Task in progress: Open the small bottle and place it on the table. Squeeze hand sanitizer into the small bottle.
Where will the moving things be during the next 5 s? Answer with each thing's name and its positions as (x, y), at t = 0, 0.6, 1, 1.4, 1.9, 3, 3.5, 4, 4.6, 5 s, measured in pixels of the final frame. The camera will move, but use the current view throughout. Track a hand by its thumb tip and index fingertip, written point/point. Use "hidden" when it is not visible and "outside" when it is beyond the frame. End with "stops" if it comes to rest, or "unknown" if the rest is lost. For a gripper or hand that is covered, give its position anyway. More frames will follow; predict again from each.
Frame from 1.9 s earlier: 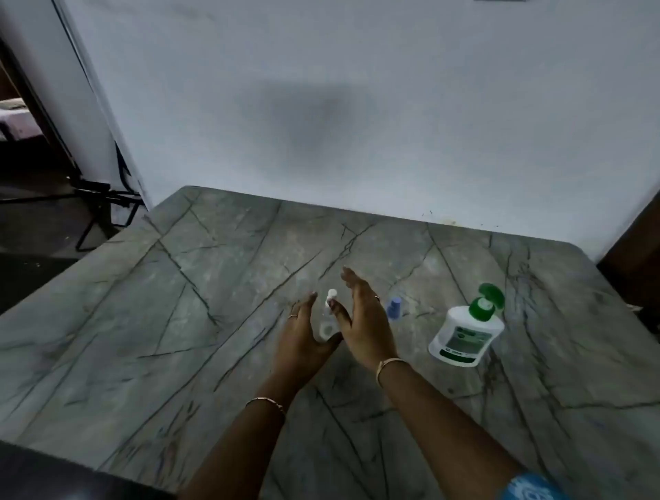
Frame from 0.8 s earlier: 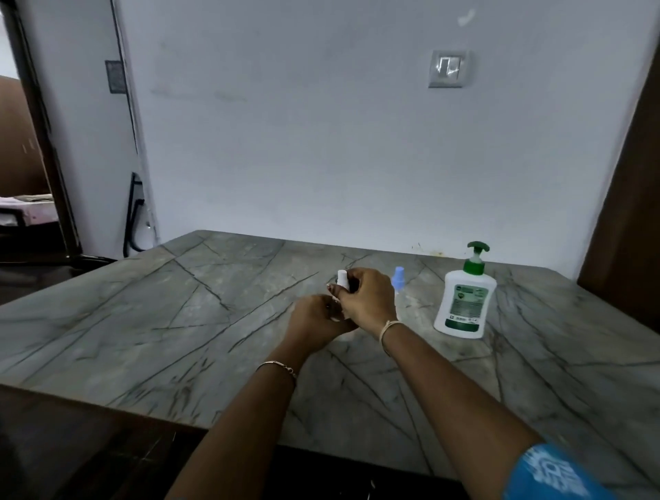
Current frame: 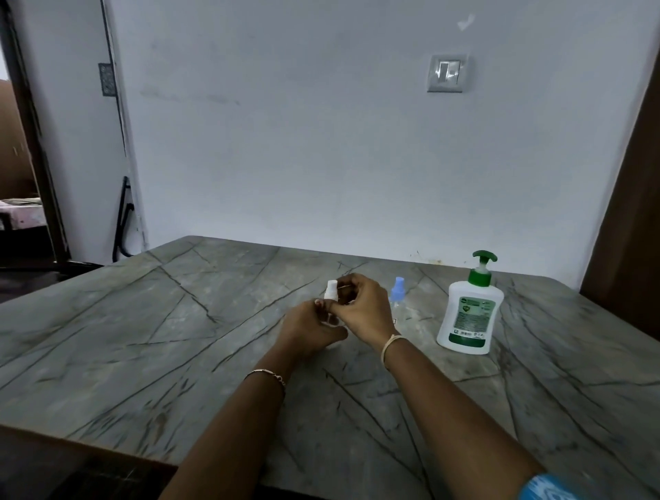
small clear plastic bottle: (329, 323) (328, 320) (326, 320) (328, 320) (333, 321) (352, 326) (359, 330) (379, 341) (387, 338) (388, 336)
white spray cap with tube: (331, 291) (333, 289) (333, 288) (334, 288) (398, 251) (399, 339) (405, 342) stops
white and green sanitizer pump bottle: (471, 312) (471, 312) (471, 312) (471, 312) (471, 312) (471, 312) (471, 312) (471, 312) (468, 313) (477, 324)
left hand: (346, 329)/(338, 317) (350, 328)/(325, 306) (346, 329)/(326, 306) (348, 328)/(325, 311) (355, 328)/(331, 312) (368, 340)/(350, 310) (369, 345)/(355, 315) (390, 358)/(373, 326) (401, 353)/(380, 319) (400, 350)/(380, 316)
right hand: (318, 299)/(332, 286) (324, 296)/(333, 279) (317, 296)/(326, 277) (319, 299)/(331, 288) (382, 249)/(389, 248) (398, 341)/(403, 328) (399, 346)/(420, 329) (456, 335)/(455, 337) (456, 312)/(497, 285) (454, 310)/(477, 292)

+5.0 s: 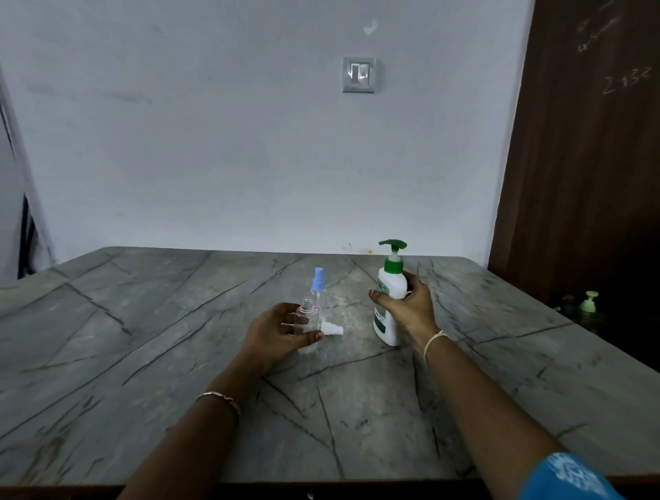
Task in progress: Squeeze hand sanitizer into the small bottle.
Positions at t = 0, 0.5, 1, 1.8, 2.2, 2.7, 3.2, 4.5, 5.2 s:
white and green sanitizer pump bottle: (390, 303) (389, 307) (377, 328) (367, 337) (365, 336) (361, 332) (364, 330) (369, 327) (372, 326)
right hand: (369, 293)/(388, 274) (360, 291)/(389, 234) (340, 323)/(333, 250) (329, 342)/(311, 272) (334, 336)/(310, 274) (332, 328)/(314, 286) (329, 330)/(312, 287) (331, 329)/(315, 287) (336, 330)/(311, 283)

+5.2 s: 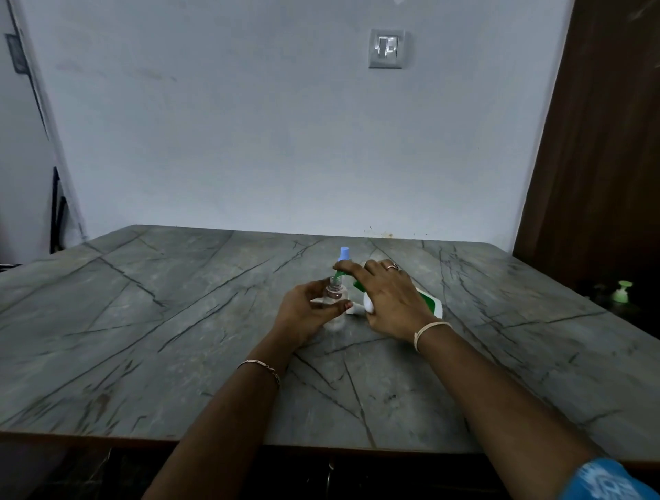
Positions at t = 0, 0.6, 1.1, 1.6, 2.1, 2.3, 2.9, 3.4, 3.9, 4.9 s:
left hand: (351, 304)/(339, 282) (350, 303)/(338, 281) (349, 303)/(339, 281) (349, 302)/(334, 282) (347, 292)/(338, 281) stops

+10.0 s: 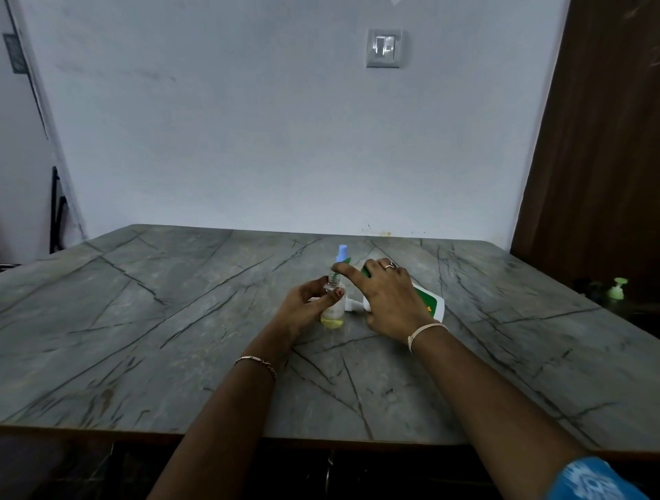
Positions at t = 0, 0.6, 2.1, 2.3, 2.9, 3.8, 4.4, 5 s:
left hand: (344, 290)/(343, 280) (343, 290)/(344, 281) (346, 321)/(330, 274) (346, 320)/(328, 273) (347, 322)/(329, 274) (348, 318)/(327, 272) stops

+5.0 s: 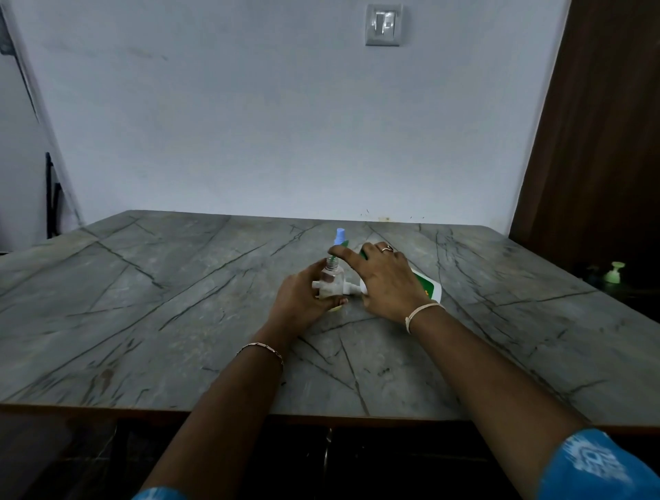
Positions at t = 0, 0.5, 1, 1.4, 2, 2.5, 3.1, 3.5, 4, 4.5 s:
right hand: (357, 287)/(335, 242) (357, 288)/(333, 241) (364, 298)/(342, 230) (365, 294)/(339, 236) (361, 292)/(336, 242) stops

